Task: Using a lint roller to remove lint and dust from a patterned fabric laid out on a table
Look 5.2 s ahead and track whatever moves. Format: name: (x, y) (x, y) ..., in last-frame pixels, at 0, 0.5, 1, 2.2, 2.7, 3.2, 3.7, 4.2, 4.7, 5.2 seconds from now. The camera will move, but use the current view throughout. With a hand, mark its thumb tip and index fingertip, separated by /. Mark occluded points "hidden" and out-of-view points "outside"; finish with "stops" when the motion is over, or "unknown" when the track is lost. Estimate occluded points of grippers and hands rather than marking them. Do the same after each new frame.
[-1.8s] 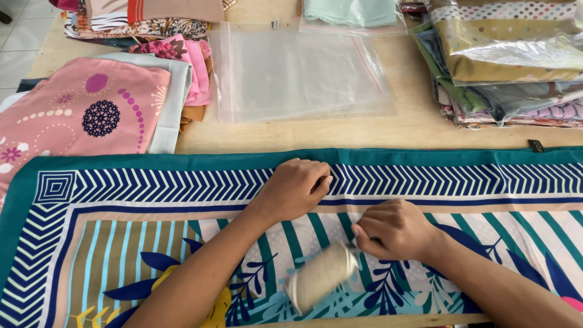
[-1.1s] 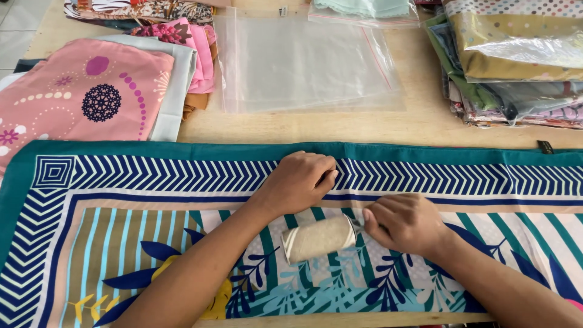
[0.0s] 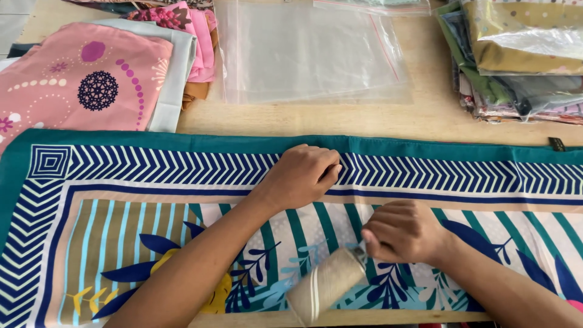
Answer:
lint roller with gray handle: (328, 283) (327, 254) (325, 255) (322, 233) (320, 239) (309, 263) (304, 242) (304, 257) (303, 265) (309, 254)
right hand: (360, 234)/(375, 244) (366, 215)/(376, 228) (358, 224)/(374, 234) (360, 220)/(351, 203) (356, 232)/(354, 218) (341, 247)/(345, 236) (342, 245)/(342, 228) (340, 251)/(340, 236) (339, 257)/(339, 241) (345, 251)/(352, 239)

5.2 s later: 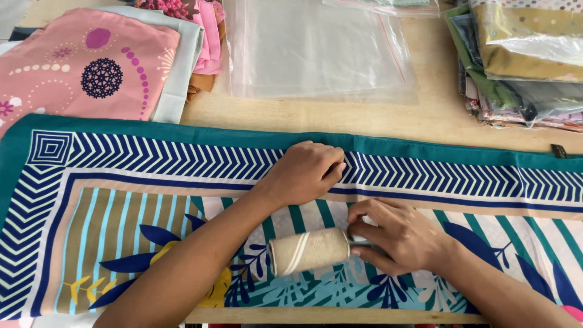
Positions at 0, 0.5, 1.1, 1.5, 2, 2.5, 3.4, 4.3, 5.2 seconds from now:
lint roller with gray handle: (312, 251) (317, 254) (321, 245) (369, 200) (381, 135) (376, 134) (259, 151) (255, 164) (252, 162)
left hand: (344, 165)/(328, 175) (342, 164)/(333, 174) (343, 163)/(332, 175) (345, 166)/(331, 173) (371, 214)/(351, 221) (370, 217)/(369, 208) (369, 214)/(352, 214) (372, 204)/(361, 211) (369, 205)/(360, 210)
right hand: (350, 249)/(356, 238) (354, 243)/(354, 230) (364, 218)/(361, 216) (426, 174)/(408, 179) (433, 135)/(435, 160) (427, 133)/(433, 164) (292, 121)/(296, 132) (286, 133)/(298, 138) (288, 128)/(299, 138)

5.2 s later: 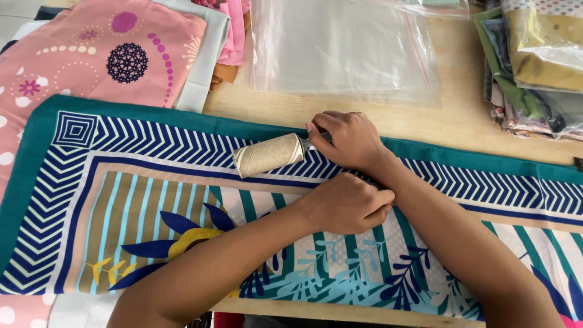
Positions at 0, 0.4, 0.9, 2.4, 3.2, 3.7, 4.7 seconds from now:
lint roller with gray handle: (271, 155) (272, 154) (271, 154) (267, 132) (267, 126) (258, 158) (260, 153)
right hand: (310, 123)/(320, 135) (310, 124)/(320, 135) (309, 124)/(319, 133) (315, 117)/(320, 119) (319, 113)/(324, 117) (295, 156)/(305, 135) (298, 152)/(311, 137)

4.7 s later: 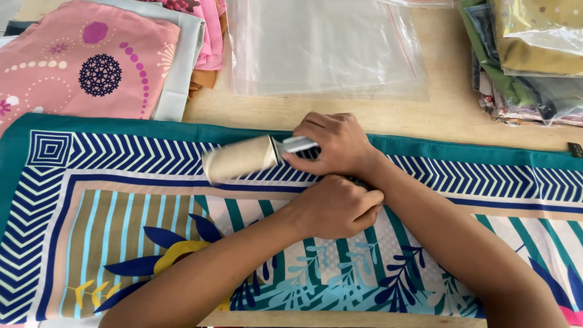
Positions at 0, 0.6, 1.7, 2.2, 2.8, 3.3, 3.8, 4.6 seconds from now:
lint roller with gray handle: (243, 159) (243, 138) (229, 166) (230, 139) (236, 138) (238, 173) (237, 117) (234, 137)
right hand: (283, 156)/(296, 139) (287, 144)/(299, 128) (278, 157)/(281, 140) (283, 147)/(288, 131) (282, 147)/(297, 134) (280, 162)/(297, 145) (284, 135)/(295, 123) (282, 145)/(294, 131)

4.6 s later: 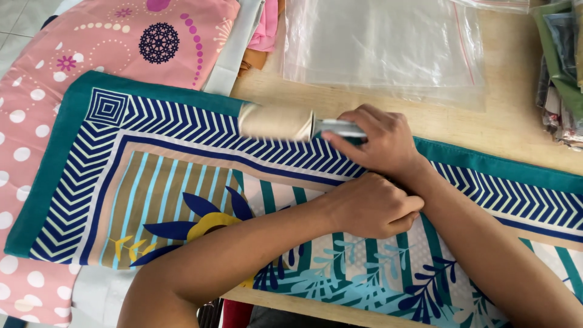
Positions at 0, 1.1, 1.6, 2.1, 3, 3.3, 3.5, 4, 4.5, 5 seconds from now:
lint roller with gray handle: (279, 122) (275, 144) (283, 114) (279, 141) (281, 117) (284, 108) (276, 127) (291, 94) (381, 32) (309, 244)
left hand: (416, 214)/(398, 218) (416, 214)/(399, 217) (416, 214)/(401, 218) (416, 215)/(403, 218) (415, 215)/(403, 216) (415, 214)/(405, 216) (414, 215)/(403, 217) (411, 217)/(397, 219) (407, 224)/(385, 222) (375, 145)/(368, 147)
right hand: (326, 136)/(340, 124) (322, 145)/(336, 132) (330, 127)/(344, 119) (322, 144)/(338, 132) (327, 130)/(343, 122) (329, 124)/(344, 115) (322, 133)/(339, 125) (333, 112)/(345, 107) (412, 78)/(402, 124) (353, 248)/(373, 226)

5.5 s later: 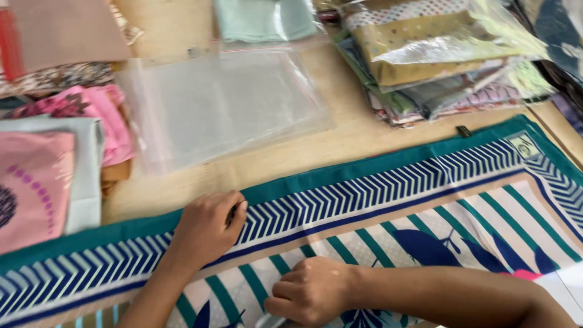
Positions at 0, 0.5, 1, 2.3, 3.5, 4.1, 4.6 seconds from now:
lint roller with gray handle: (264, 323) outside outside outside outside outside outside
right hand: (267, 315)/(276, 306) outside outside/(270, 301) outside outside/(276, 319) outside outside

